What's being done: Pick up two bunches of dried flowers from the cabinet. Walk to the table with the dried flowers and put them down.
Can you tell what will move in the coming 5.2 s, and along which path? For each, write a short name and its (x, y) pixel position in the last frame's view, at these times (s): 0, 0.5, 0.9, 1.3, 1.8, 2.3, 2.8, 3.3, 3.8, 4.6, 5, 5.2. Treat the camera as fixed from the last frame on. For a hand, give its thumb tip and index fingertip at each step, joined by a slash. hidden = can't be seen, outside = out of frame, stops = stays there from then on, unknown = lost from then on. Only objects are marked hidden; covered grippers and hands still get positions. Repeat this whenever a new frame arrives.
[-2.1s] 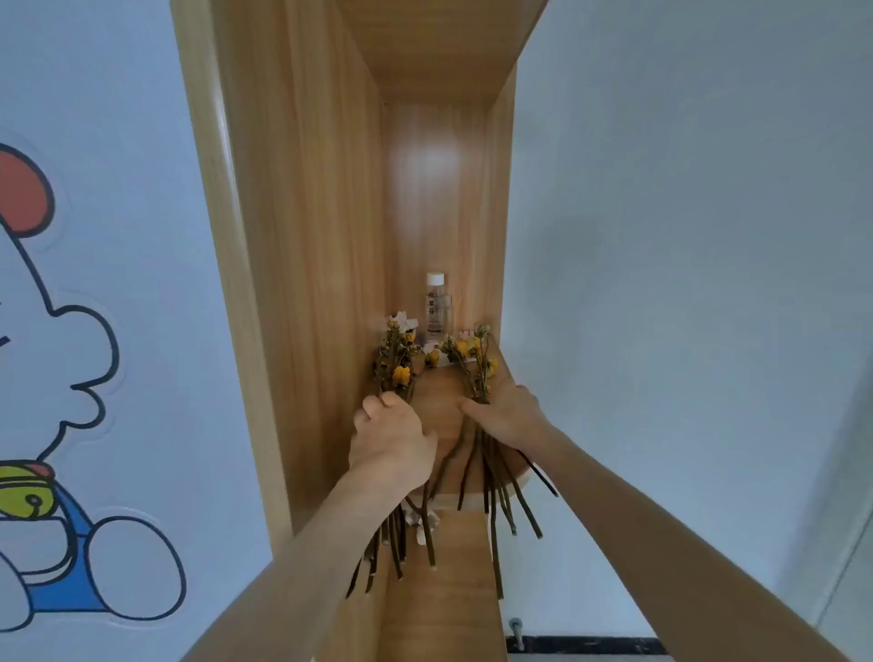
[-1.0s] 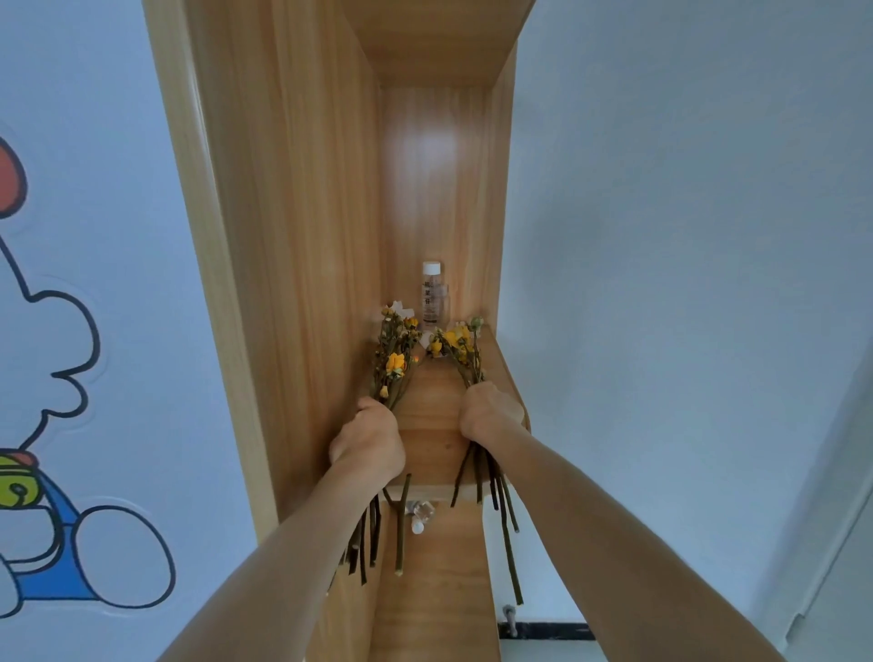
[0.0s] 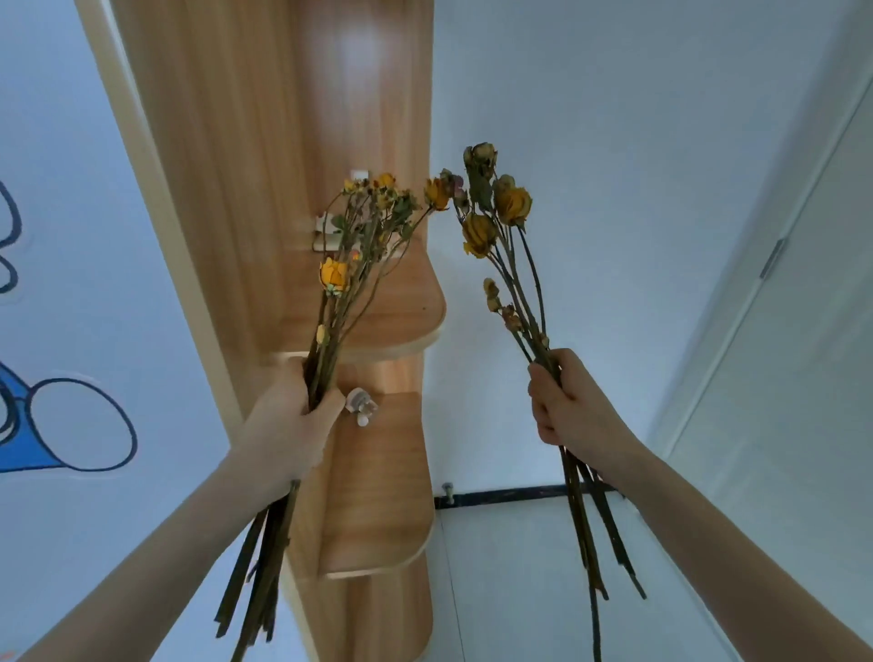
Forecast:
larger bunch of dried flowers: (316, 382) outside outside outside outside outside outside hidden hidden hidden hidden hidden
smaller bunch of dried flowers: (548, 369) outside outside outside outside hidden hidden hidden hidden hidden hidden hidden
left hand: (335, 382)/(328, 388) outside outside outside outside outside outside unknown
right hand: (528, 367)/(530, 375) outside outside outside outside unknown

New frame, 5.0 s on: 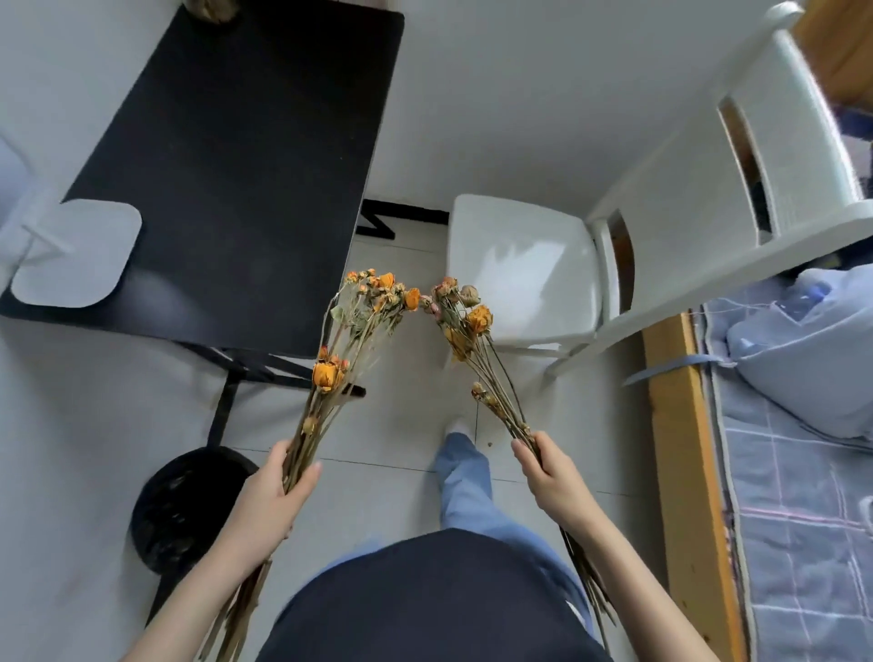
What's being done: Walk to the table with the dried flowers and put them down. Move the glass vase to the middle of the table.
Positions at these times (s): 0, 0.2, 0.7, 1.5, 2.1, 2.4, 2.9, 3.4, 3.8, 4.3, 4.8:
larger bunch of dried flowers: (303, 448) (341, 377) (321, 243) (223, 119) (263, 60) (267, 49) (272, 72) stops
smaller bunch of dried flowers: (522, 434) (541, 354) (492, 202) (344, 44) (287, 9) (281, 38) (290, 56) stops
clear glass vase: (211, 7) (211, 7) (211, 7) (211, 7) (211, 7) (211, 7) (211, 7) (211, 7) (211, 7) outside outside
left hand: (318, 463)/(312, 446) (361, 392)/(353, 384) (339, 247)/(333, 248) (241, 113)/(232, 120) (269, 49)/(268, 61) (274, 41)/(274, 50) (273, 56)/(275, 89) (247, 45)/(251, 43) outside outside outside
right hand: (513, 443)/(526, 466) (532, 361)/(550, 378) (485, 210)/(505, 222) (338, 56)/(350, 64) (285, 18)/(294, 25) (277, 42)/(280, 50) (285, 61)/(289, 65) (271, 31)/(266, 28) outside outside outside

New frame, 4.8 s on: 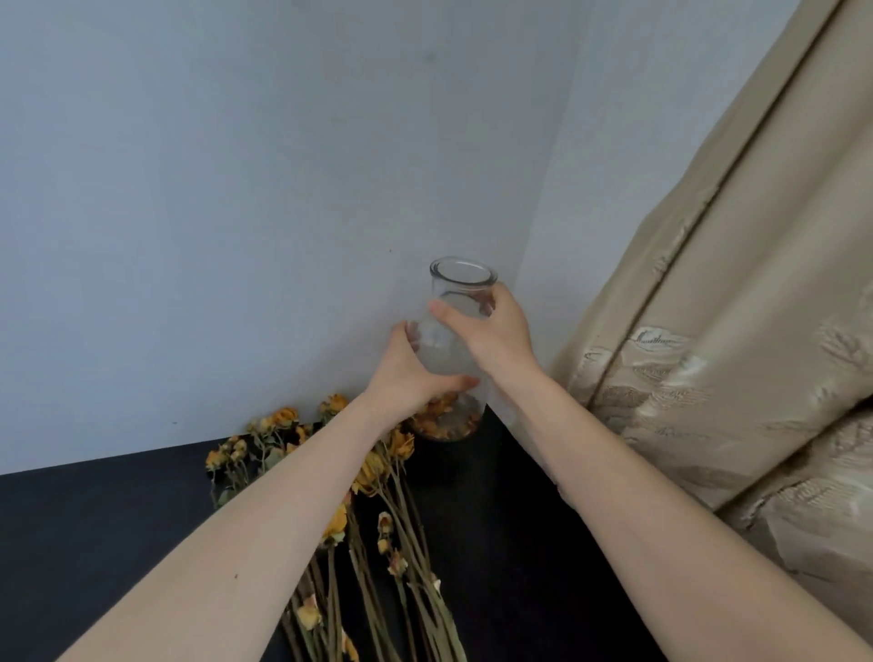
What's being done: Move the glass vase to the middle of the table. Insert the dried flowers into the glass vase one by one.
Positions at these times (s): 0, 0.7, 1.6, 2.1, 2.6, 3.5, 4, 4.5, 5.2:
clear glass vase: (452, 349) (56, 480) outside outside outside stops
left hand: (481, 378)/(418, 322) (136, 552)/outside outside outside outside (365, 628)/(365, 644) (331, 618)/outside (340, 641)/outside (341, 628)/outside
right hand: (431, 299)/(462, 283) outside/(73, 284) unknown

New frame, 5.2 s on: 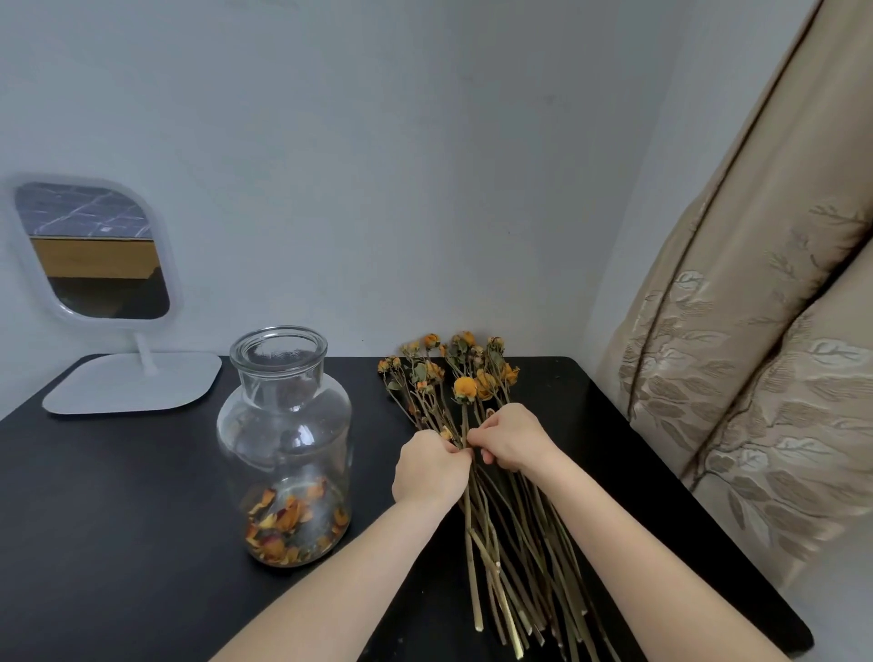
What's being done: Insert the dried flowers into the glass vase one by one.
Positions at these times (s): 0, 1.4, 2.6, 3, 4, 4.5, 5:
short dried yellow rose: (469, 485) (527, 445) (533, 469) (524, 435) (351, 140) (345, 208) (332, 284)
long dried orange rose: hidden hidden (491, 384) (488, 356) outside (218, 123) (265, 290)
left hand: (467, 445)/(458, 469) (480, 422)/(471, 447) (495, 382)/(483, 400) (490, 336)/(493, 349) outside (223, 147)/(229, 158) (260, 300)/(262, 302)
right hand: (471, 436)/(475, 456) (539, 371)/(531, 384) (524, 397)/(520, 408) (526, 363)/(518, 375) (391, 58)/(371, 60) (372, 130)/(354, 141) (349, 204)/(334, 213)

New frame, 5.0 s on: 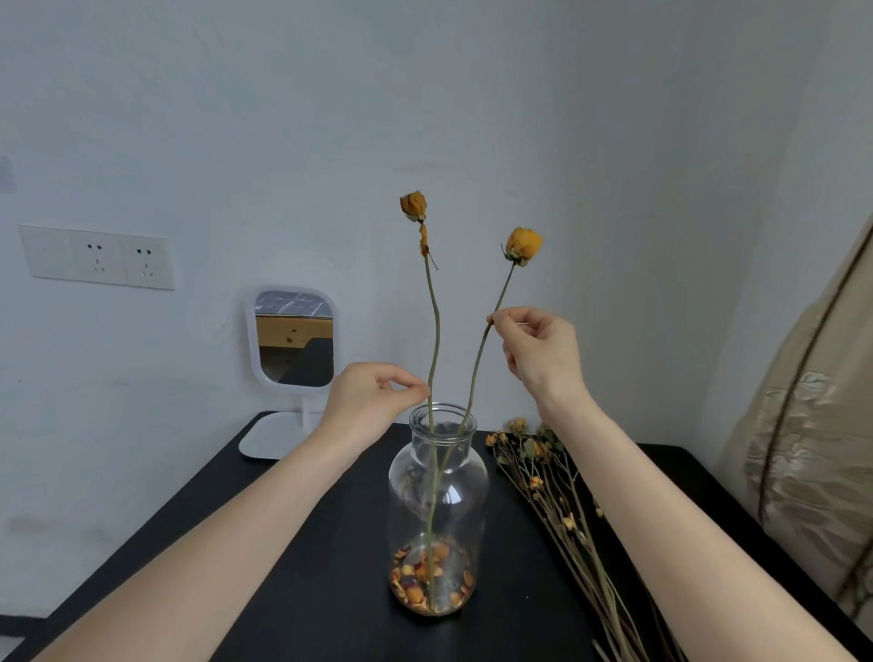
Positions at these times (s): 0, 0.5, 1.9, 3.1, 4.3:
short dried yellow rose: (476, 371) (449, 440) (457, 450) stops
branched leafy dried rose stem: hidden hidden hidden (566, 480) (381, 205)
long dried yellow rose: hidden hidden hidden (654, 549) (556, 302)
left hand: (430, 383)/(431, 385) (410, 400)/(413, 401) (600, 520)/(582, 522) (564, 461)/(565, 483) (388, 223)/(398, 241)
right hand: (498, 314)/(487, 321) (461, 382)/(455, 389) (614, 516)/(624, 525) (627, 473)/(620, 489) (556, 290)/(544, 312)

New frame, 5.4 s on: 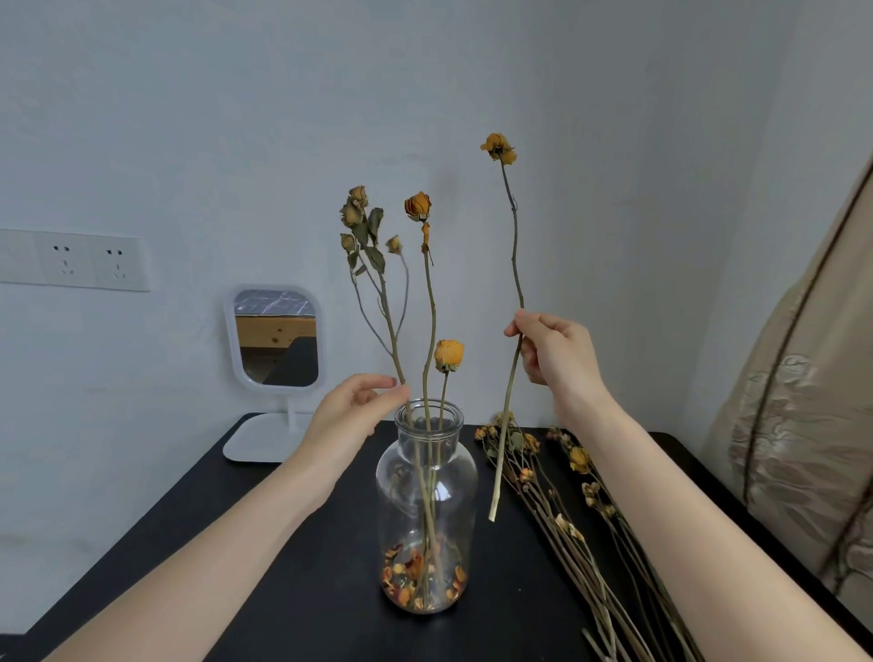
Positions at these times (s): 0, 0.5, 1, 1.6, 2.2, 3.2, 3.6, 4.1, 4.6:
clear glass vase: (426, 508) (426, 513) (440, 512) (443, 510) (450, 506) stops
long dried yellow rose: (521, 325) (558, 262) (511, 304) (533, 318) (500, 359) (492, 384) stops
left hand: (415, 389)/(404, 377) (449, 472)/(435, 423) (481, 459)/(436, 420) (486, 459)/(444, 422) (501, 453)/(457, 420) (500, 564)/(487, 539) (587, 566)/(564, 533) (622, 532)/(604, 544) (600, 526)/(595, 536)
right hand: (519, 310)/(506, 332) (550, 265)/(532, 285) (501, 325)/(484, 345) (506, 313)/(486, 339) (504, 329)/(488, 351) (530, 394)/(523, 392) (605, 502)/(599, 498) (618, 519)/(636, 530) (624, 520)/(629, 531)

